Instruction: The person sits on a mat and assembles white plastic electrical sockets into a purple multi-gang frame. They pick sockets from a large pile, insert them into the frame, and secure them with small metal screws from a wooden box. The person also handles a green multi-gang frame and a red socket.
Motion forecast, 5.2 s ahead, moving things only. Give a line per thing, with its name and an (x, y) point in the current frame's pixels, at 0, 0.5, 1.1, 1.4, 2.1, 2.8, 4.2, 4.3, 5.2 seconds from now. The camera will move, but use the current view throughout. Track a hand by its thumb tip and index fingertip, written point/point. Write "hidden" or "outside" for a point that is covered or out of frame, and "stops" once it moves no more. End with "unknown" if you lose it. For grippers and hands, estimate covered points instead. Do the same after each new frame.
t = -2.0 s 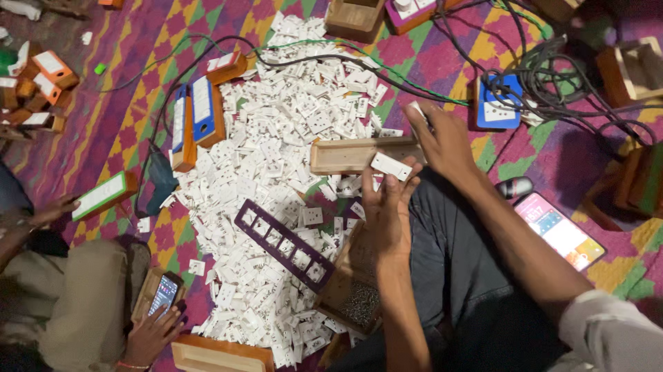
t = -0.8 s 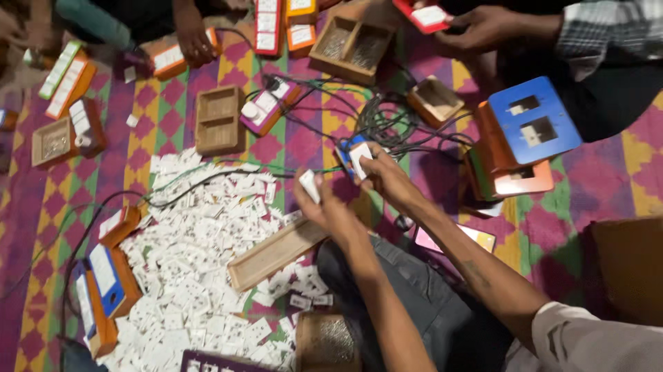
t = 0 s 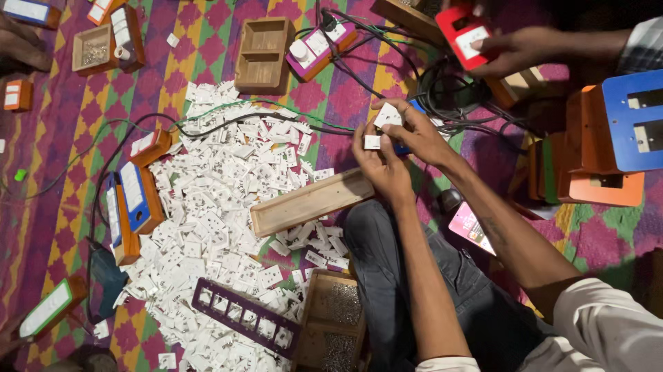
white rectangular switch: (373, 143) (377, 139) (373, 140) (374, 134) (371, 127) (384, 135) (403, 145) (406, 151) (402, 153)
white rectangular switch: (388, 116) (384, 119) (391, 118) (393, 115) (391, 107) (413, 118) hidden hidden hidden
left hand: (383, 136)/(362, 127) (389, 136)/(376, 127) (384, 142)/(369, 127) (385, 138)/(369, 124) (382, 132)/(365, 122) (386, 129)/(382, 124) (398, 134)/(394, 132) (395, 136)/(397, 135) (395, 136)/(399, 137)
right hand: (387, 127)/(377, 108) (389, 113)/(378, 117) (397, 118)/(380, 112) (392, 120)/(382, 112) (395, 110)/(387, 106) (414, 123)/(412, 108) (432, 121)/(438, 89) (450, 77)/(482, 38) (437, 36)/(486, 8)

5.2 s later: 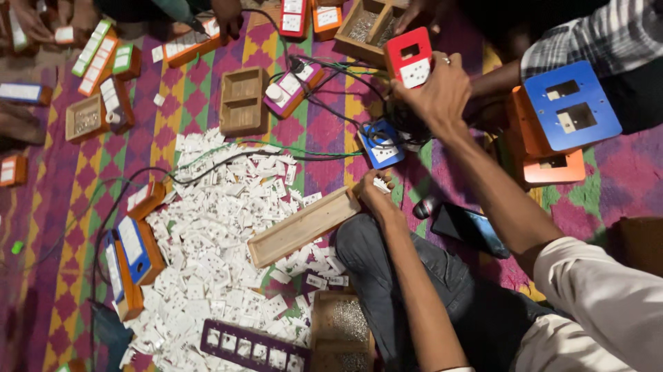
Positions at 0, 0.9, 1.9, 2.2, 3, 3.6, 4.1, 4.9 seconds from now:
white rectangular switch: (381, 185) (384, 171) hidden hidden hidden hidden hidden hidden
white rectangular switch: hidden hidden hidden hidden (385, 31) (413, 105) (413, 105) (408, 111)
left hand: (373, 170)/(377, 170) (374, 166)/(376, 156) (355, 168)/(362, 151) (353, 165)/(361, 148) (349, 166)/(357, 149) (345, 167)/(357, 152) (346, 168)/(356, 153) (356, 169)/(364, 157)
right hand: (395, 83)/(430, 58) (390, 101)/(438, 50) (390, 54)/(400, 33) (383, 50)/(395, 29) (383, 40)/(393, 14) (404, 20)/(401, 14) (398, 44)/(419, 14) (416, 111)/(413, 100)

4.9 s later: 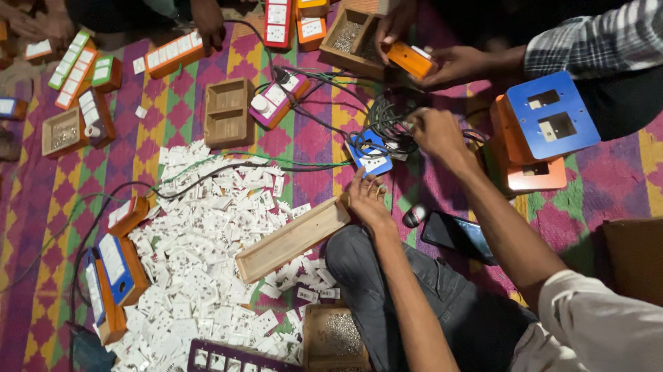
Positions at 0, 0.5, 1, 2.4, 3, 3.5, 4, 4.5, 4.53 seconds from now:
purple multi-gang frame: (243, 361) (243, 361) outside outside outside outside outside outside outside
white rectangular switch: hidden hidden hidden hidden outside outside (287, 368) stops
white rectangular switch: (408, 126) (421, 146) (413, 169) hidden outside outside (270, 371) (275, 363) (275, 363)
left hand: (354, 181)/(362, 169) (397, 239)/(407, 229) outside outside outside outside/(263, 371) outside (295, 370)/(263, 370) (295, 370)/(263, 370)
right hand: (415, 126)/(412, 116) (415, 146)/(420, 139) (407, 164)/(416, 149) (287, 338)/(282, 321) outside/(281, 370) (280, 365)/(269, 361) (285, 351)/(276, 347) (289, 344)/(285, 344) (290, 343)/(285, 343)

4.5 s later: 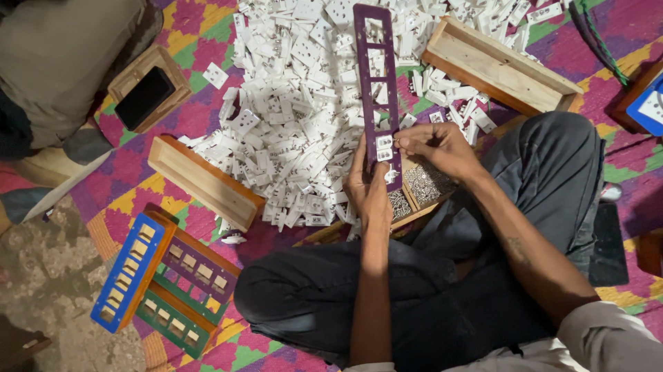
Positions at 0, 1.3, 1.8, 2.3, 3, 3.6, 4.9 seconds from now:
purple multi-gang frame: (378, 98) (361, 92) (343, 94) (324, 97) (309, 128) (303, 165) (350, 136)
white rectangular switch: (384, 154) (375, 148) (364, 147) (353, 147) (345, 164) (331, 175) (378, 179)
white rectangular switch: (384, 142) (373, 136) (361, 136) (349, 137) (337, 155) (323, 172) (373, 169)
white square socket: (385, 98) (385, 98) (385, 98) (385, 98) (377, 99) (346, 87) (358, 149)
left hand: (386, 163)/(365, 133) (374, 156)/(352, 127) (411, 161)/(411, 132) (358, 158)/(331, 137) (330, 161)/(320, 143) (310, 168)/(295, 163) (370, 157)/(361, 145)
right hand: (403, 143)/(397, 138) (398, 147)/(396, 129) (409, 158)/(393, 152) (379, 175)/(381, 164) (380, 106)/(372, 79) (348, 108)/(350, 77) (406, 208)/(389, 191)

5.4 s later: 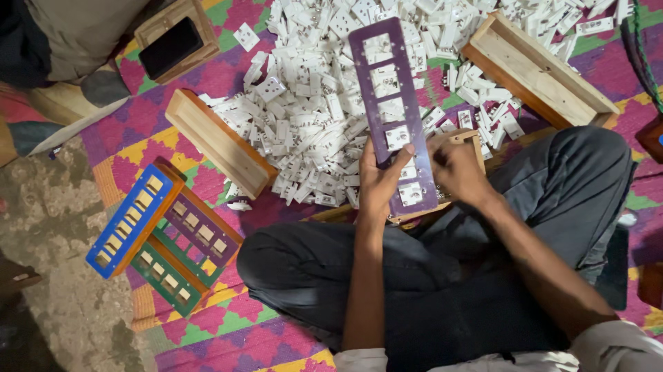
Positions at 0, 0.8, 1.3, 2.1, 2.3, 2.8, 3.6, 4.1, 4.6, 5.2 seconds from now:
purple multi-gang frame: (394, 120) (409, 119) (381, 130) (414, 125) (414, 125) (411, 126) (412, 130) (402, 126) (377, 144) (383, 139)
white rectangular switch: hidden hidden hidden hidden hidden hidden (416, 170) (407, 166) (392, 165) (398, 169)
white square socket: (398, 137) (413, 138) (386, 137) (415, 144) (415, 143) (411, 141) (411, 144) (401, 138) (372, 144) (384, 148)
left hand: (411, 146)/(400, 127) (422, 152)/(413, 135) (399, 147)/(390, 135) (420, 160)/(417, 138) (421, 158)/(417, 139) (420, 157)/(415, 142) (423, 161)/(419, 144) (413, 157)/(406, 133) (393, 156)/(374, 129) (390, 138)/(386, 131)
right hand: (428, 159)/(429, 155) (441, 127)/(430, 121) (447, 181)/(439, 169) (433, 148)/(429, 143) (431, 147)/(429, 142) (432, 146)/(430, 139) (430, 146)/(433, 136) (423, 157)/(424, 132) (406, 46)/(411, 31) (443, 59)/(430, 64)

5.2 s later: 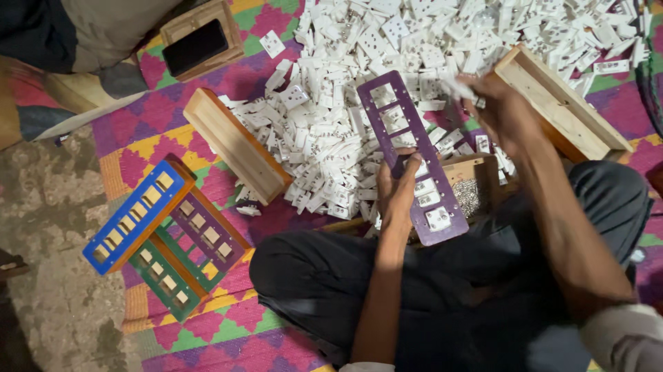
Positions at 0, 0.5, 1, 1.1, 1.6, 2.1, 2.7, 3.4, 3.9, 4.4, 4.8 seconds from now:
purple multi-gang frame: (411, 157) (452, 167) (393, 150) (388, 145) (431, 161) (439, 162) (422, 161) (432, 172) stops
white rectangular switch: (428, 198) (445, 220) (413, 199) (413, 194) (438, 214) (441, 215) (430, 209) (438, 217) stops
white rectangular switch: (424, 187) (448, 207) (411, 187) (410, 183) (437, 203) (441, 203) (430, 197) (438, 206) stops
white square socket: (416, 165) (450, 185) (444, 183) (443, 182) (437, 180) (443, 181) hidden hidden hidden hidden hidden
white square socket: (457, 89) (449, 156) (392, 145) (388, 139) (430, 153) (441, 155) (422, 152) (433, 160) stops
left hand: (419, 156)/(414, 149) (459, 177)/(429, 137) (408, 154)/(400, 145) (402, 150)/(392, 142) (441, 169)/(436, 155) (452, 168)/(444, 156) (434, 165)/(431, 155) (442, 174)/(438, 163) (439, 171)/(434, 159) (439, 173)/(434, 162) (440, 173)/(437, 164)
right hand: (477, 85)/(463, 89) (473, 148)/(457, 159) (442, 203)/(446, 196) (438, 220)/(431, 209) (453, 166)/(450, 161) (462, 152)/(455, 163) (469, 188)/(467, 183) (475, 165)/(470, 164) (476, 209)/(489, 200) (467, 212)/(480, 204) (471, 170)/(468, 165)

